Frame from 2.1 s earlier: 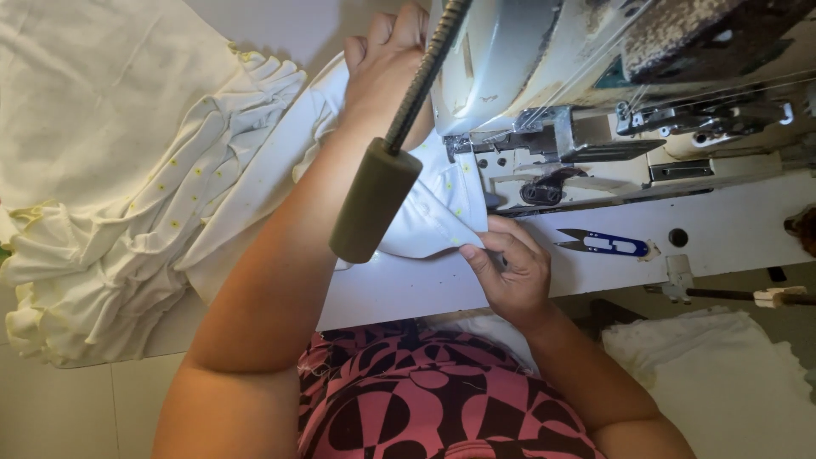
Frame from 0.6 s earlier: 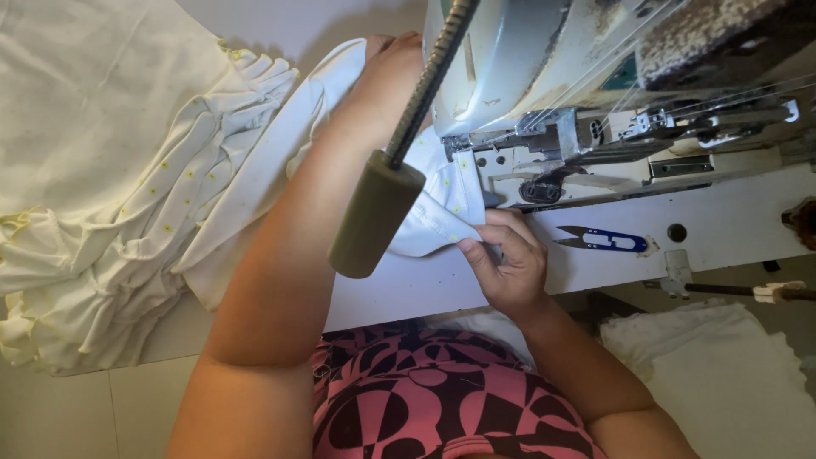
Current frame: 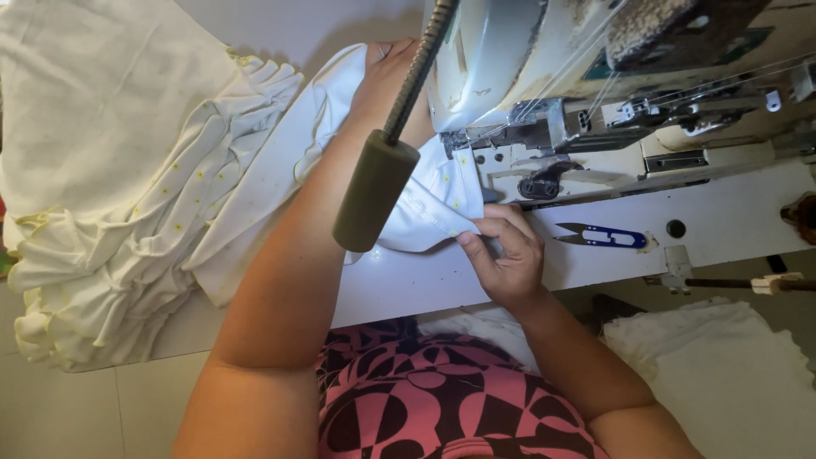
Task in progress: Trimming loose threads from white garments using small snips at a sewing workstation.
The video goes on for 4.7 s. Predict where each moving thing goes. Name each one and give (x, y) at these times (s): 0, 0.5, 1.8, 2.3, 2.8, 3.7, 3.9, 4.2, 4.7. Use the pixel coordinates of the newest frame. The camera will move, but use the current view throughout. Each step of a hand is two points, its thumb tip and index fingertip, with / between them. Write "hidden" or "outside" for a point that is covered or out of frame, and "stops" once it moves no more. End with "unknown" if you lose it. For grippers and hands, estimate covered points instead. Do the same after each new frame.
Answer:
blue thread snips: (602, 236) (602, 236) (602, 236) (602, 236) (602, 236) (602, 236) (602, 236) (599, 239) (498, 219)
white garment with yellow dots: (414, 204) (409, 203) (323, 184) (321, 190) (322, 195) (314, 198) (321, 160) (330, 147) (319, 149)
left hand: (411, 94)/(428, 92) (419, 97)/(433, 97) (400, 139)/(395, 135) (405, 133)/(388, 117) (430, 133)/(426, 144) (392, 122)/(408, 129) (401, 92)/(399, 67) (370, 65)/(361, 49) (371, 170)/(367, 162)

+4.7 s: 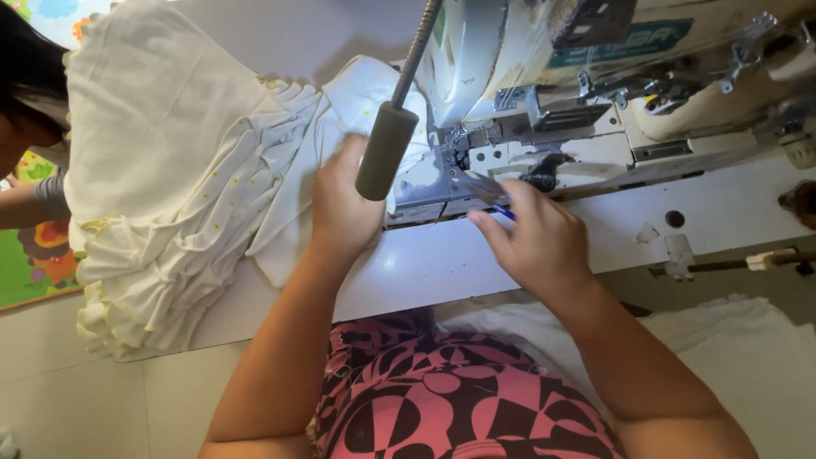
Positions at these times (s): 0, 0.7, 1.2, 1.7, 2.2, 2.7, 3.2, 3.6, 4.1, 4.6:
blue thread snips: (500, 207) (455, 171) (476, 227) (490, 235) (460, 221) (441, 229) (448, 234) (493, 256) (571, 255) (565, 249)
white garment with yellow dots: (338, 147) (333, 147) (344, 193) (353, 198) (341, 206) (322, 223) (325, 222) (360, 226) (427, 267) (424, 274)
left hand: (383, 164)/(380, 157) (366, 145)/(374, 156) (421, 248)/(409, 255) (399, 196)/(393, 187) (407, 186)/(397, 193) (383, 185)/(380, 200) (414, 201)/(402, 212) (279, 211)/(227, 208) (375, 217)/(388, 244) (388, 219)/(402, 246)
right hand: (487, 210)/(508, 193) (435, 177)/(458, 169) (453, 231)/(457, 220) (458, 233)/(462, 233) (441, 226)/(445, 197) (418, 227)/(430, 212) (430, 231)/(440, 222) (452, 268)/(483, 234) (546, 244)/(528, 253) (538, 245)/(528, 247)

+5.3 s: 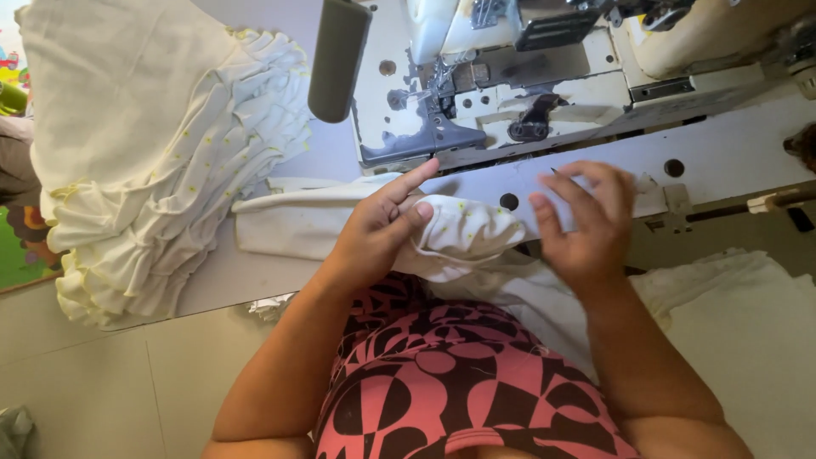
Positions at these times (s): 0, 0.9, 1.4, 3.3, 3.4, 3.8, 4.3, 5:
blue thread snips: hidden (590, 194) (538, 253) hidden hidden hidden (559, 283) (559, 283)
white garment with yellow dots: (414, 229) (403, 234) (402, 233) outside outside outside outside (705, 339)
left hand: (425, 209)/(433, 168) (429, 211)/(439, 164) (444, 211)/(453, 161) unknown
right hand: (533, 199)/(542, 183) (588, 190)/(596, 178) (515, 251)/(518, 233) outside outside outside outside (643, 404)/(661, 389)

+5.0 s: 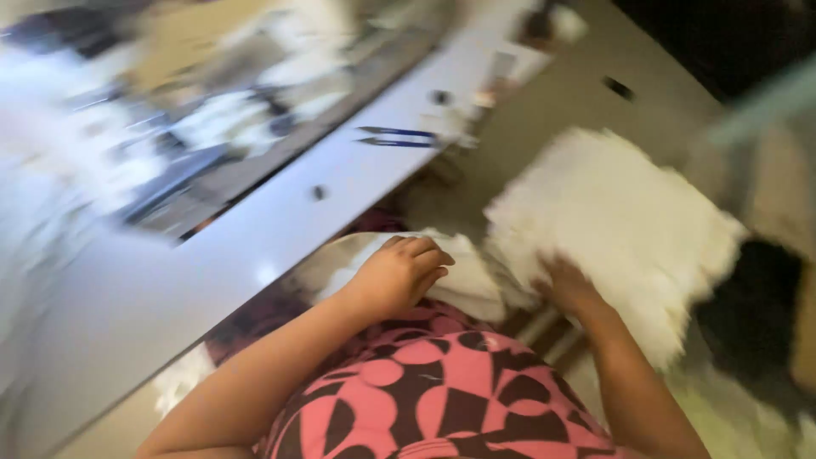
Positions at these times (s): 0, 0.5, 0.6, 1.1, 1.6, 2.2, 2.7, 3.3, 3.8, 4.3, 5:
white garment with yellow dots: outside outside outside outside outside outside outside (57, 418) outside (50, 275) (55, 231)
left hand: (443, 273)/(441, 266) outside outside (13, 383)/outside outside outside outside (94, 427)/(72, 384) outside outside (28, 120)/outside
right hand: (540, 283)/(551, 260) (347, 324)/(344, 304) (207, 342)/(213, 325) outside outside outside outside (10, 323)/(49, 317) outside/(12, 367) (170, 214)/(172, 226) (171, 191)/(178, 214)

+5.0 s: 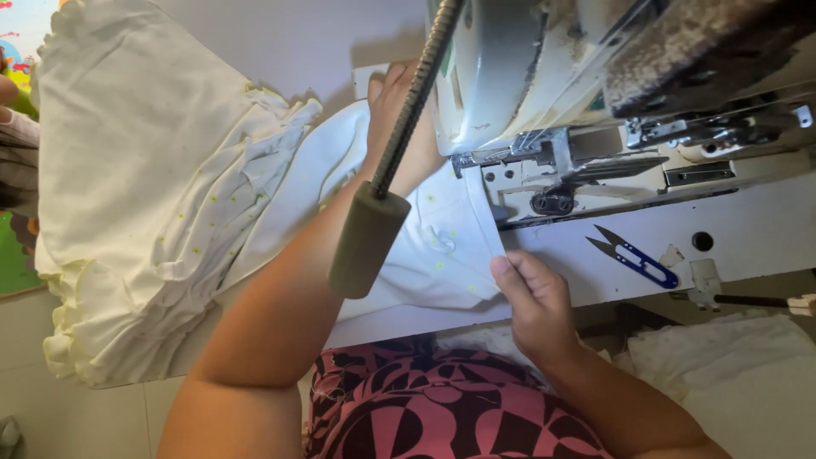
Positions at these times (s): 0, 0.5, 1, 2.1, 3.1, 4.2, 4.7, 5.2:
white garment with yellow dots: (408, 236) (414, 237) (411, 232) (411, 235) (415, 234) (412, 227) (413, 229) (379, 202)
left hand: (429, 131)/(444, 102) (402, 97)/(437, 93) (408, 89)/(436, 94) (414, 78)/(440, 93) (422, 77)/(447, 93) (428, 66)/(444, 74) (418, 66)/(446, 65) (398, 191)/(400, 175)
right hand: (500, 259)/(482, 273) (492, 237)/(476, 245) (491, 232)/(478, 245) (492, 234)/(478, 247) (492, 232)/(484, 253) (489, 231)/(477, 245) (486, 229)/(477, 247) (508, 235)/(498, 230)

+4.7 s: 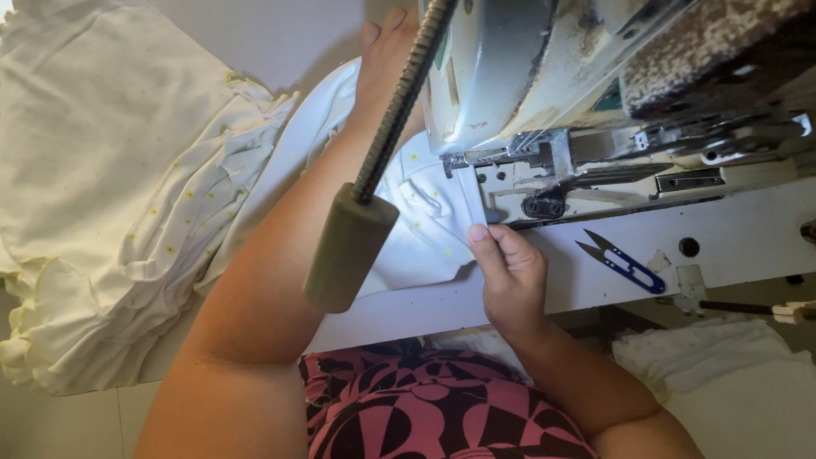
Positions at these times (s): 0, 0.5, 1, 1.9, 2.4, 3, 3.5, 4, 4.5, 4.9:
blue thread snips: (622, 263) (622, 263) (601, 255) stops
white garment with yellow dots: (402, 229) (367, 202) (342, 222) (347, 248) (286, 261) (292, 264) (286, 250) (283, 238) (277, 226) (275, 210)
left hand: (409, 61)/(438, 60) (387, 191)/(389, 174) (372, 212)/(372, 201) (127, 181)/(127, 185) (452, 365)/(408, 355) (451, 259)/(447, 224) (429, 222)/(436, 190) (427, 204)/(434, 174) (416, 180)/(418, 168) (418, 158)/(412, 143)
right hand: (477, 231)/(467, 249) (499, 237)/(488, 232) (577, 278)/(569, 267) (490, 354)/(477, 357) (437, 338)/(422, 328) (464, 323)/(462, 313) (467, 300)/(461, 290) (467, 287)/(460, 276) (462, 270)/(460, 259) (455, 249)/(452, 241)

